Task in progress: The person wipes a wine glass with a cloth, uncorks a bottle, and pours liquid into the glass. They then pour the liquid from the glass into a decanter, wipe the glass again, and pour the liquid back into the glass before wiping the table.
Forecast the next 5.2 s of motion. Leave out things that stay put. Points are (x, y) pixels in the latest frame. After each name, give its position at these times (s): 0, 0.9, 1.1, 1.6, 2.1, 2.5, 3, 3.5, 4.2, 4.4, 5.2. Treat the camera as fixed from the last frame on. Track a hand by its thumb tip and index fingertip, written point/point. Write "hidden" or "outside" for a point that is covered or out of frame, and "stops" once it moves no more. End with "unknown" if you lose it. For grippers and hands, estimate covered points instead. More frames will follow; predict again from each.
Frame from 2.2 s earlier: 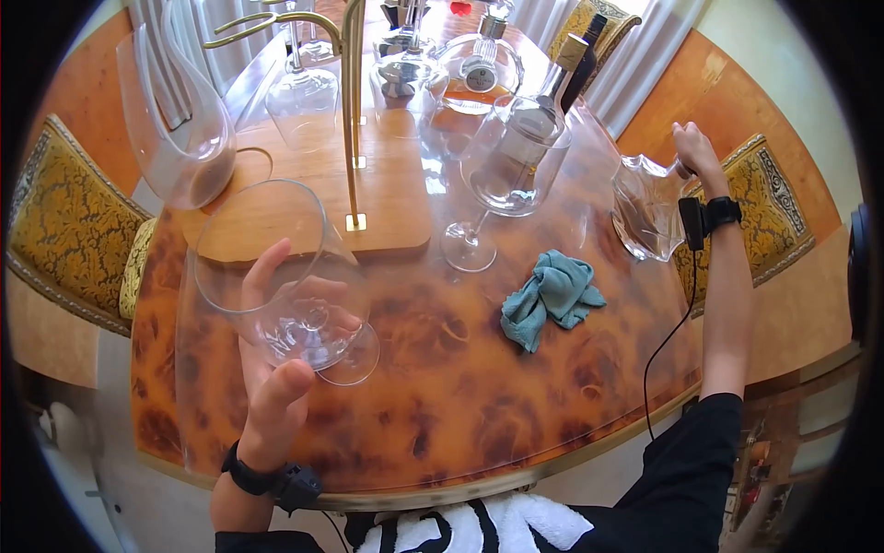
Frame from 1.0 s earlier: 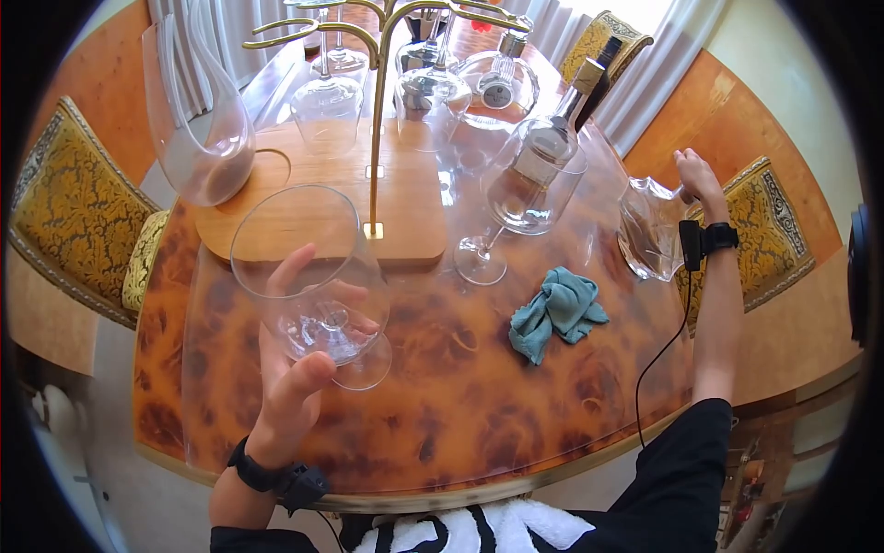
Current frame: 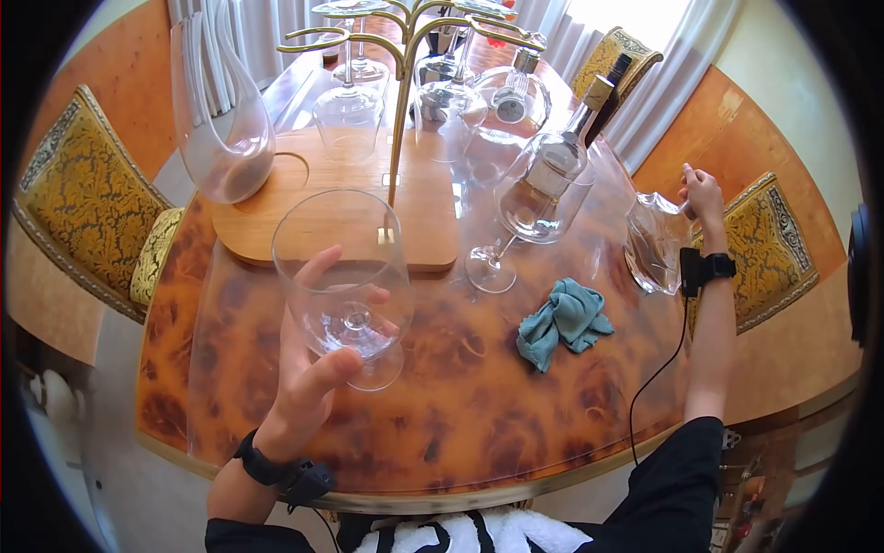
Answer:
clear wine glass: (345, 290) (328, 295) (339, 325) (350, 340) (318, 327) (307, 313) (326, 314) (199, 315) (236, 303) (233, 297) (194, 273)
teal cloth: (564, 322) (541, 341) (477, 368) (447, 391) (484, 355) (445, 431) (510, 375) (320, 368) (500, 335) (601, 315) (364, 446)
left hand: (355, 357)/(334, 251) (333, 360)/(321, 244) (307, 399)/(325, 250) (357, 440)/(347, 268) (345, 437)/(310, 258) (331, 418)/(299, 253) (351, 428)/(310, 256) (220, 434)/(194, 244) (253, 403)/(220, 240) (256, 398)/(219, 242) (205, 337)/(181, 235)
right hand: (686, 164)/(684, 183) (558, 330)/(544, 304) (494, 345)/(474, 319) (436, 366)/(416, 341) (484, 395)/(476, 341) (479, 457)/(442, 442) (519, 392)/(502, 353) (324, 421)/(291, 385) (515, 375)/(497, 345) (593, 339)/(589, 307) (412, 485)/(362, 477)

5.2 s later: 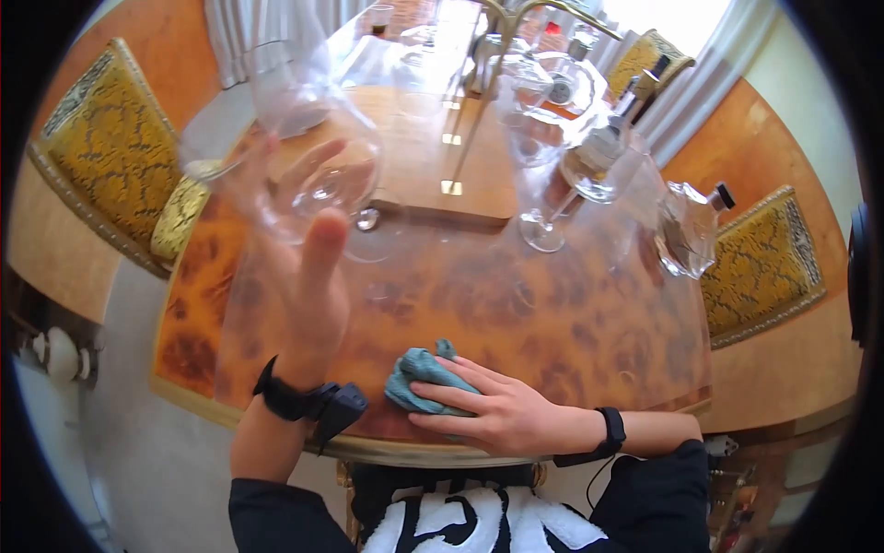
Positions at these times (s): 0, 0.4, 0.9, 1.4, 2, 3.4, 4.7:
clear wine glass: (304, 163) (353, 190) (331, 186) (249, 161) (414, 189) (458, 234) (462, 229)
teal cloth: (427, 383) (634, 324) (424, 343) (491, 264) (617, 282) (531, 232) (514, 239)
left hand: (325, 215)/(278, 135) (376, 262)/(313, 146) (356, 257)/(312, 141) (267, 209)/(218, 136) (403, 231)/(403, 155) (482, 295)/(426, 166) (465, 267)/(469, 181)
right hand: (462, 433)/(417, 420) (631, 365)/(621, 336) (464, 387)/(417, 369) (505, 306)/(478, 279) (617, 270)/(624, 234) (556, 257)/(565, 212) (545, 310)/(479, 254)

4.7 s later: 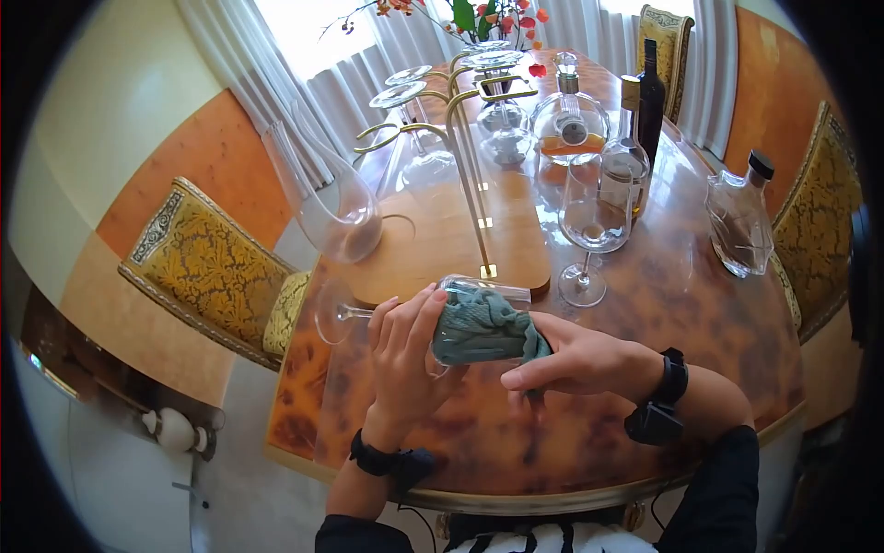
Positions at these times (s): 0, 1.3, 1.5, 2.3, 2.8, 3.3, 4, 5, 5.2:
clear wine glass: (456, 325) (440, 361) (450, 347) (440, 312) (460, 333) (452, 317) (455, 331) (473, 375) (452, 374)
teal cloth: (486, 329) (469, 345) (476, 340) (478, 309) (477, 335) (487, 316) (490, 317) (478, 327) (466, 345)
left hand: (474, 351)/(443, 291) (443, 380)/(457, 321) (478, 385)/(434, 301) (459, 348)/(419, 290) (482, 367)/(441, 296) (467, 354)/(434, 298) (482, 367)/(418, 311) (466, 359)/(457, 312) (420, 329)/(454, 300)
right hand: (505, 386)/(472, 343) (529, 364)/(468, 360) (523, 380)/(470, 342) (532, 329)/(491, 292) (530, 362)/(477, 318) (511, 348)/(486, 332) (523, 273)/(468, 297) (509, 366)/(489, 358) (514, 375)/(497, 380)

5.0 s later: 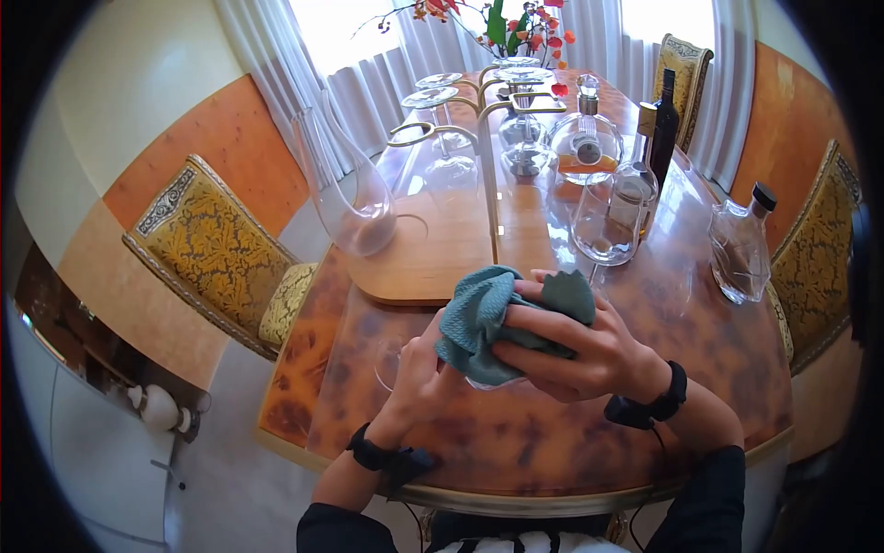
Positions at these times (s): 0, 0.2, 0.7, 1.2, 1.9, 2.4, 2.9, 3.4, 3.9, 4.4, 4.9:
clear wine glass: (481, 371) (461, 367) (451, 328) (513, 375) (412, 291) (465, 302) (477, 305) (521, 324) (530, 315) (552, 285) (584, 259)
teal cloth: (495, 321) (481, 337) (519, 320) (512, 325) (444, 341) (479, 348) (485, 351) (495, 367) (508, 374) (492, 341) (411, 339)
left hand: (477, 353)/(469, 309) (437, 319)/(468, 297) (384, 306)/(467, 306) (468, 345)/(491, 315) (364, 308)/(445, 274) (428, 334)/(449, 275) (490, 352)/(458, 283) (492, 371)/(502, 319) (498, 377)/(506, 353) (464, 324)/(483, 310) (426, 338)/(438, 317)
right hand: (519, 361)/(503, 350) (524, 369)/(509, 372) (521, 354)/(522, 334) (538, 347)/(521, 320) (481, 399)/(456, 368) (496, 380)/(483, 348) (519, 353)/(516, 292) (532, 362)/(517, 265) (538, 347)/(531, 263) (585, 302)/(578, 209) (644, 279)/(619, 181)

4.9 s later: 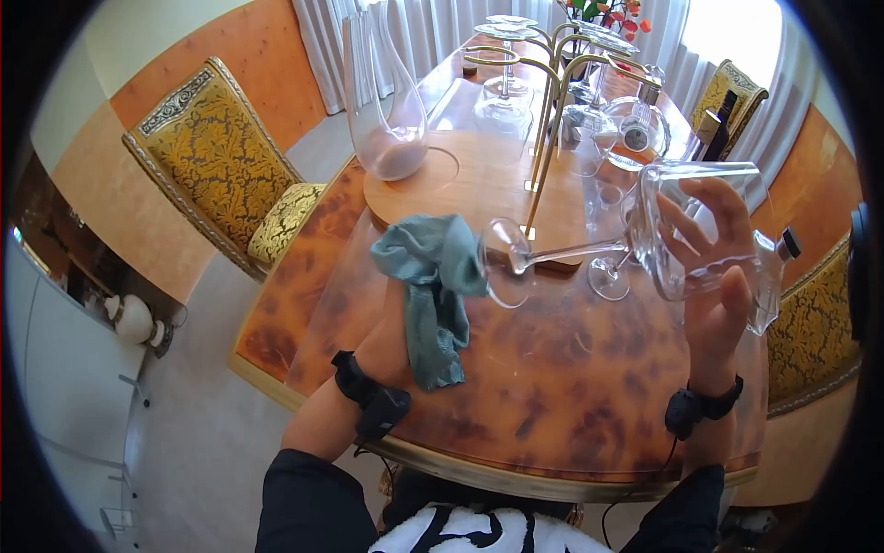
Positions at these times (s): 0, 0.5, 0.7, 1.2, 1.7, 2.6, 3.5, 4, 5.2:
clear wine glass: (663, 238) (599, 294) (594, 336) (574, 340) (591, 318) (586, 312) (587, 321) (591, 317) (574, 319)
teal cloth: (434, 279) (468, 303) (461, 313) (470, 288) (483, 274) (488, 259) (500, 274) (517, 272) (511, 281)
left hand: (452, 282)/(467, 261) (455, 242)/(514, 256) (452, 248)/(493, 279) (452, 243)/(490, 245) (478, 240)/(489, 233) (506, 270)/(490, 241) (481, 251)/(505, 248) (511, 290)/(510, 240) (505, 294)/(534, 294)
right hand: (733, 275)/(703, 174) (609, 378)/(653, 226) (596, 409)/(645, 283) (599, 374)/(602, 316) (624, 337)/(610, 308) (614, 346)/(613, 297) (632, 344)/(608, 304) (633, 338)/(609, 304) (588, 375)/(603, 306)

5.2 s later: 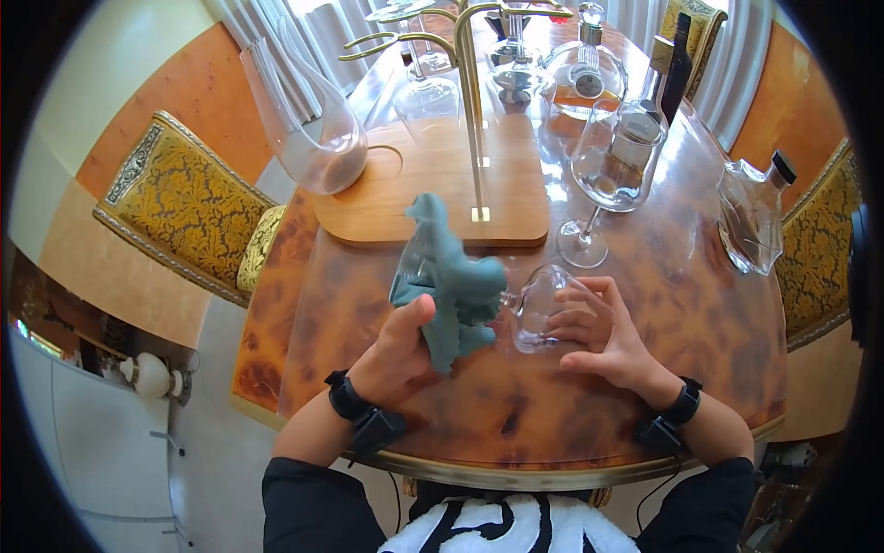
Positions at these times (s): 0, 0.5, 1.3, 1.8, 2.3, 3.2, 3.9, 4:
clear wine glass: (533, 307) (526, 312) (532, 306) (509, 348) (521, 344) (518, 294) (360, 134) (365, 129)
teal cloth: (447, 282) (452, 275) (458, 312) (496, 309) (501, 305) (477, 305) (349, 180) (351, 175)
left hand: (433, 301)/(484, 286) (422, 254)/(476, 267) (498, 324)/(501, 306) (526, 405)/(535, 304) (507, 418)/(523, 345) (519, 381)/(527, 294) (407, 181)/(377, 152) (406, 173)/(377, 145)
right hand: (563, 364)/(572, 281) (564, 363)/(565, 286) (564, 363)/(570, 287) (542, 417)/(534, 335) (556, 406)/(537, 317) (561, 384)/(564, 298) (562, 363)/(559, 303) (562, 362)/(560, 301)

